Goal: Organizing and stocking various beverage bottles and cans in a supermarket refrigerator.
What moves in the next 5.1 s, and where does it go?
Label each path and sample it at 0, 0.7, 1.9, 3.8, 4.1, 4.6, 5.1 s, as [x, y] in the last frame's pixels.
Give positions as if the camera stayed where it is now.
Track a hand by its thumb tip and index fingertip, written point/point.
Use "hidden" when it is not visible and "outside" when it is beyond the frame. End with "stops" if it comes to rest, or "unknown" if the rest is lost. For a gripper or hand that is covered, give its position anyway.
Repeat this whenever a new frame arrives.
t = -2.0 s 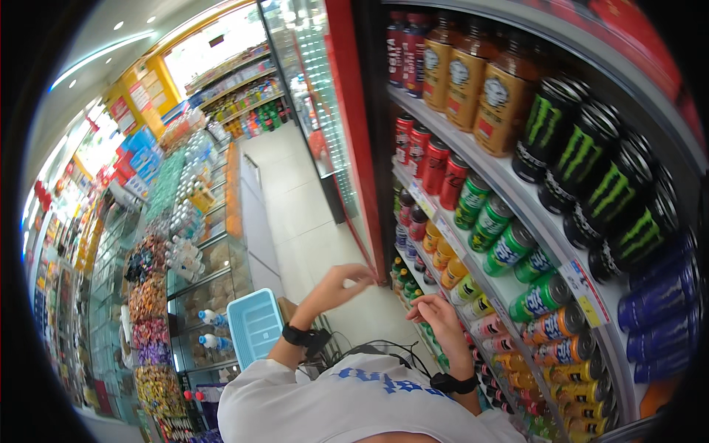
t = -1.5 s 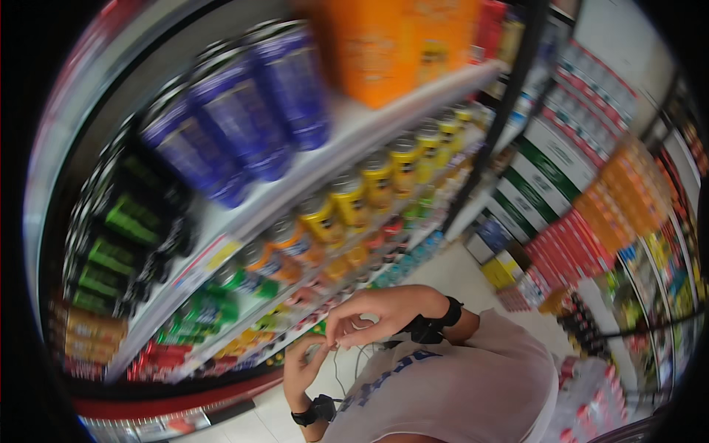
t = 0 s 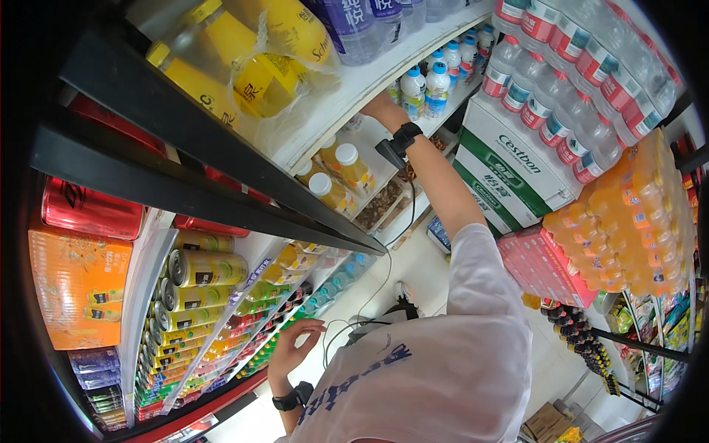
white drink bottle with blue cap and label: hidden [395, 120] [245, 376] [238, 376] [233, 392] [222, 433] outside
left hand: [318, 332]/[322, 322] [307, 339]/[310, 331] [257, 419]/[283, 397] [260, 398]/[229, 380] [272, 430]/[235, 387] [225, 431]/[209, 419] outside
right hand: [337, 99]/[341, 76] [394, 120]/[404, 106] [219, 402]/[193, 372] [199, 412]/[194, 398] [219, 434]/[186, 411] [239, 432]/[219, 430] outside

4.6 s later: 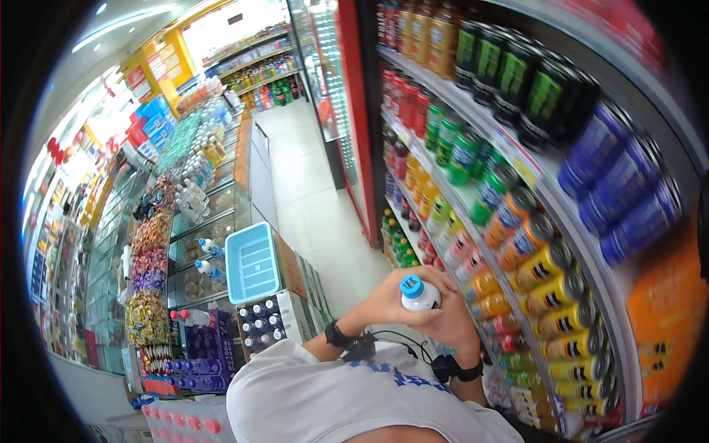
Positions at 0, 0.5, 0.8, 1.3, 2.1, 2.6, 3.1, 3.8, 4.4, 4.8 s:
white drink bottle with blue cap and label: [420, 296] [310, 224] [316, 219] [262, 186] [186, 283] [203, 292] [204, 296] [194, 246] hidden hidden
left hand: [436, 322]/[446, 286] [306, 215]/[301, 209] [311, 225]/[311, 184] [270, 185]/[252, 178] [184, 274]/[172, 282] [203, 281]/[194, 288] [201, 284]/[196, 289] [250, 174]/[253, 171] [443, 296]/[445, 301] [470, 380]/[472, 385]
right hand: [408, 309]/[413, 274] [327, 259]/[331, 238] [345, 228]/[323, 233] [319, 193]/[311, 197] [292, 184]/[289, 191] [295, 190]/[292, 197] [308, 197]/[305, 204] [377, 251]/[373, 243] [479, 409]/[484, 388] outside

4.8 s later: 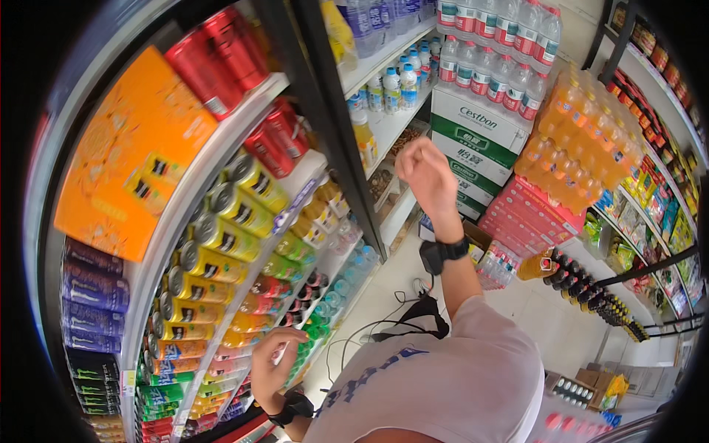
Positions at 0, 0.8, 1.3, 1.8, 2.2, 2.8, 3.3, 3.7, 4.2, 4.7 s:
white drink bottle with blue cap and label: hidden hidden [357, 99] [388, 107] [415, 159] [358, 233] [316, 232] [321, 228] [321, 258] [270, 341]
left hand: [296, 339]/[300, 334] [363, 268]/[365, 262] [362, 257]/[362, 253] [355, 255]/[360, 248] [378, 252]/[362, 227] [381, 281]/[381, 253] [353, 268]/[314, 248] [368, 269]/[353, 243] [339, 326]/[371, 283] [297, 384]/[321, 353]
right hand: [425, 153]/[405, 154] [331, 86]/[333, 85] [354, 92]/[360, 85] [385, 99]/[392, 94] [409, 145]/[412, 132] [339, 219]/[324, 199] [287, 227]/[281, 206] [295, 213]/[278, 206] [298, 244]/[278, 253] [238, 340]/[229, 341]

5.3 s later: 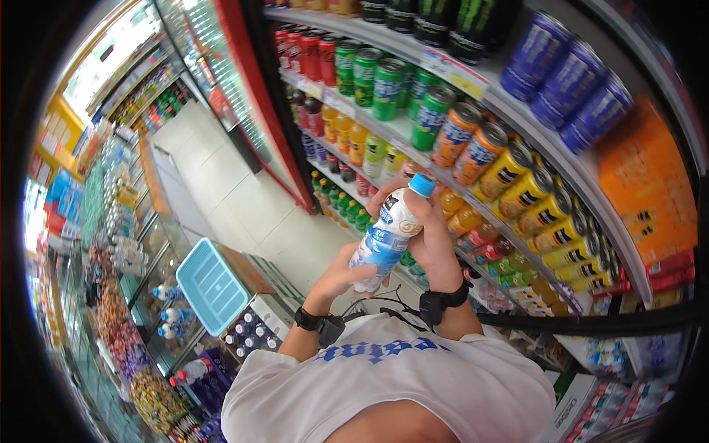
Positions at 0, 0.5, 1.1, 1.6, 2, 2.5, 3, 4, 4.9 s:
white drink bottle with blue cap and label: [390, 233] [334, 200] [271, 195] [200, 190] [141, 235] [142, 306] [169, 312] hidden hidden
left hand: [373, 265]/[388, 256] [310, 211]/[298, 189] [283, 179]/[262, 168] [190, 187]/[174, 171] [132, 235]/[131, 232] [132, 296]/[130, 306] [162, 303]/[161, 308] [134, 297]/[129, 304] [348, 222]/[359, 216]
right hand: [401, 196]/[387, 184] [320, 209]/[321, 196] [287, 215]/[276, 177] [222, 197]/[218, 181] [182, 195]/[182, 191] [192, 186]/[190, 189] [203, 179]/[201, 182] [255, 154]/[250, 159] [355, 172]/[349, 167]

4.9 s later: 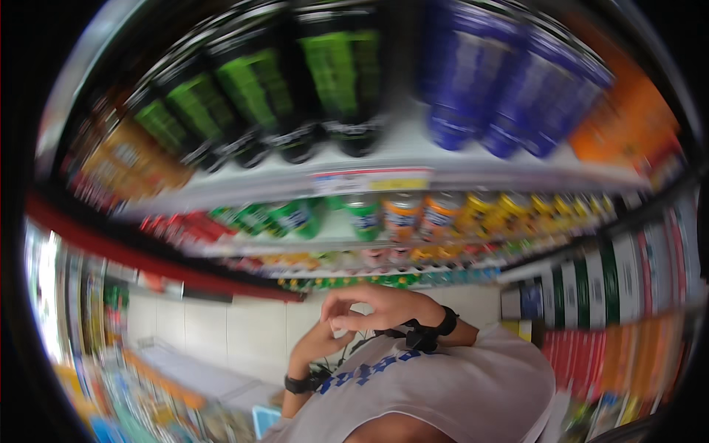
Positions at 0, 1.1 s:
left hand: [358, 335]/[361, 321] [507, 310]/[511, 305]
right hand: [338, 322]/[327, 319] [617, 256]/[615, 252]

